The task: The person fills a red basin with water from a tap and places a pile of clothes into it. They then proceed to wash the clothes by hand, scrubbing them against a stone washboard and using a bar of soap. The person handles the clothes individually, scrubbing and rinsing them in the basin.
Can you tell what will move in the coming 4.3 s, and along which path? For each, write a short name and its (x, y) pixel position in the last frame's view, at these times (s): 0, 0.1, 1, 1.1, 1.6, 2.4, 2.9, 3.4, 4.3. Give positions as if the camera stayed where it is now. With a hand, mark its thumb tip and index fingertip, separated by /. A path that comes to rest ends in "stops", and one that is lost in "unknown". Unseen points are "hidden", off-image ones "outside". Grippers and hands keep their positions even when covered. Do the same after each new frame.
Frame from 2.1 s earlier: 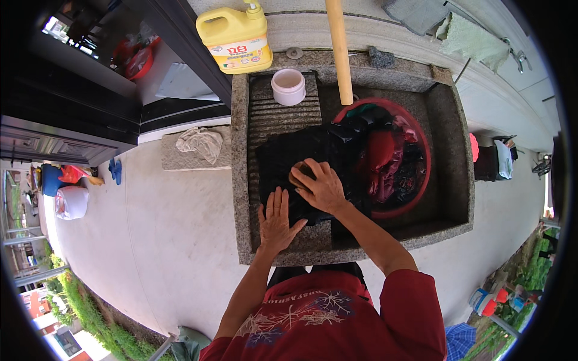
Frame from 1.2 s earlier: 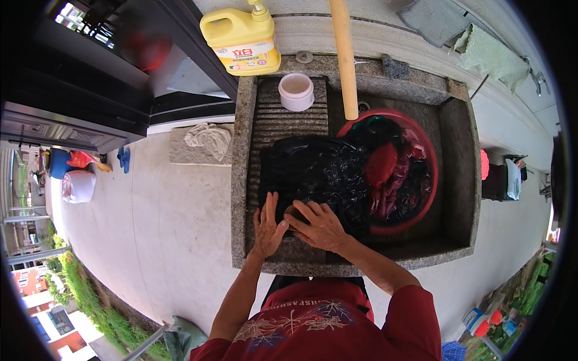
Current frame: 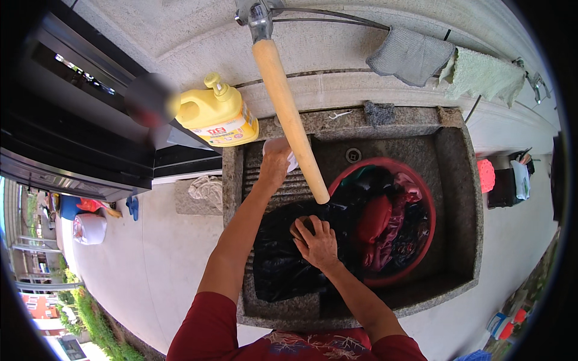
black garment: (291, 253) (289, 254) (299, 252) (304, 243) (304, 247) (299, 247) (298, 250) (303, 247) (305, 249)
wooden scrub brush: (303, 227) (304, 226) (292, 211) (267, 243) (274, 248) (270, 255) (290, 281) (280, 275) (329, 238)
left hand: (291, 161)/(293, 148) (285, 162)/(291, 145) (296, 291)/(284, 267) (296, 296)/(282, 271) (299, 299)/(266, 271) (301, 323)/(291, 300) (295, 313)/(288, 292) (289, 312)/(286, 295) (285, 273)/(276, 253)
right hand: (300, 241)/(298, 222) (299, 241)/(298, 222) (284, 219)/(289, 203) (266, 252)/(264, 237) (275, 260)/(266, 247) (272, 265)/(261, 254) (289, 287)/(281, 275) (280, 280)/(275, 267) (321, 249)/(326, 233)

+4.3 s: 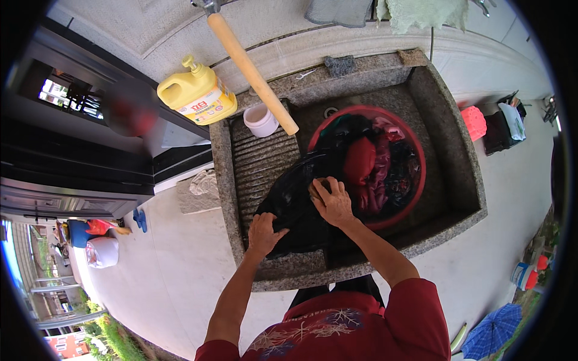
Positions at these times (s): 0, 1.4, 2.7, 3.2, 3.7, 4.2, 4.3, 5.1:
black garment: (300, 206) (296, 220) (294, 227) (296, 228) (295, 224) (305, 210) (306, 212) (296, 227)
wooden scrub brush: (320, 189) (335, 174) (300, 203) (310, 194) (319, 186) (276, 235) (272, 226) (293, 206)
left hand: (286, 235)/(274, 216) (277, 266)/(278, 262) (280, 261)/(270, 252) (282, 257)/(274, 253) (281, 259)/(273, 256) (280, 250)/(250, 234) (282, 250)/(252, 234) (273, 239)/(263, 232)
right hand: (315, 202)/(315, 184) (331, 181)/(330, 165) (302, 217)/(300, 200) (317, 187)/(320, 171) (320, 193)/(321, 174) (283, 243)/(273, 230) (276, 239)/(267, 226) (296, 219)/(290, 201)

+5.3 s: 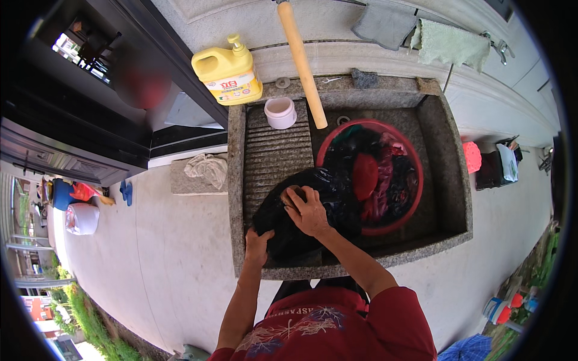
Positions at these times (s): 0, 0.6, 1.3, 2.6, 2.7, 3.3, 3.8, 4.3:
black garment: (296, 219) (291, 211) (317, 187) (314, 175) (292, 179) (281, 204) (292, 205) (282, 198)
wooden scrub brush: (293, 197) (356, 197) stops
left hand: (273, 231)/(267, 221) (257, 210)/(250, 194) (284, 188)/(270, 167) (286, 155)/(300, 155) (279, 170)/(293, 167) (285, 214)/(278, 209) (285, 187)/(280, 177) (276, 176)/(268, 166)
right hand: (287, 210)/(287, 193) (337, 211)/(330, 187) (359, 173)/(362, 166) (319, 187)/(312, 167) (280, 192)/(285, 173) (279, 220)/(283, 210) (287, 171)/(291, 169) (280, 162)/(286, 161)

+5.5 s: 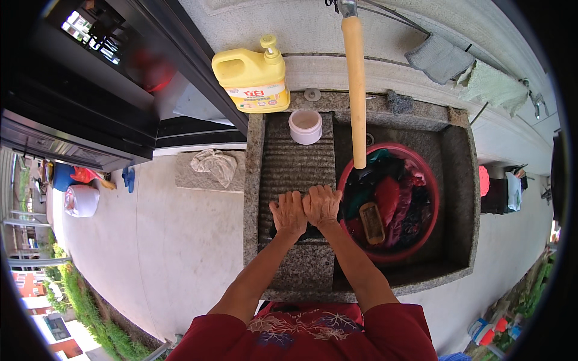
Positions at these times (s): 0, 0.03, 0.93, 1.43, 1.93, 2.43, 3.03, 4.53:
black garment: (306, 229) (309, 225) (311, 229) (309, 223) (306, 250) (303, 248) (310, 218) (402, 196)
wooden scrub brush: (372, 223) (372, 223) (372, 223) (372, 223) (372, 223) (372, 223) (371, 211) (386, 237)
left hand: (304, 202)/(299, 200) (303, 196)/(298, 194) (302, 213)/(295, 206) (301, 194)/(292, 190) (307, 233)/(303, 231) (303, 254)/(297, 243) (305, 222)/(281, 201) (349, 174)/(344, 173)
right hand: (310, 195)/(315, 198) (310, 189)/(316, 192) (309, 202)/(314, 199) (312, 185)/(318, 191) (307, 229)/(312, 232) (304, 240)/(310, 241) (368, 220)/(379, 201) (439, 213)/(446, 196)

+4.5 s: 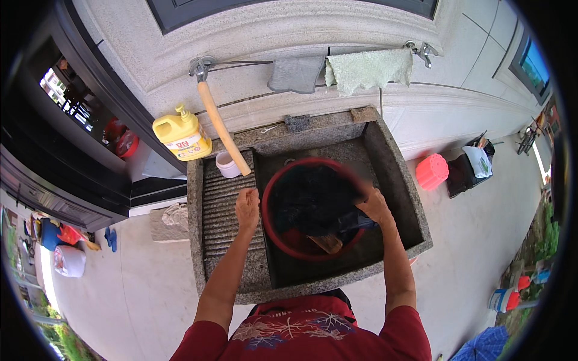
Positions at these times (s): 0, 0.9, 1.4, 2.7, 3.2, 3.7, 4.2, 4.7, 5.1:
black garment: (313, 199) (300, 206) (304, 204) (299, 203) (244, 230) (253, 230) (255, 229) (256, 230) (264, 230)
left hand: (257, 191)/(255, 193) (304, 226)/(293, 217) (292, 220)/(283, 215) (255, 208)/(251, 204) (229, 238)/(217, 235) (253, 254)/(233, 239) stops
right hand: (356, 201)/(359, 185) (308, 210)/(312, 193) (320, 203)/(325, 192) (328, 176)/(323, 161) (249, 200)/(247, 185) (233, 194)/(240, 194) (224, 194)/(231, 199) (225, 196)/(233, 199) (226, 240)/(234, 240)

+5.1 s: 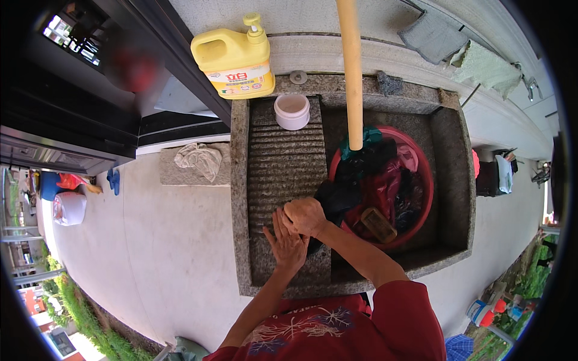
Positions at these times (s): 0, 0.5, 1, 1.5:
black garment: (331, 204) (330, 209) (357, 210) (399, 185)
left hand: (308, 231)/(287, 210) (307, 231)/(288, 210) (330, 218)/(313, 205) (383, 166)/(369, 163)
right hand: (282, 211)/(293, 213) (289, 225)/(302, 228) (377, 180)/(370, 181) (427, 159)/(431, 151)

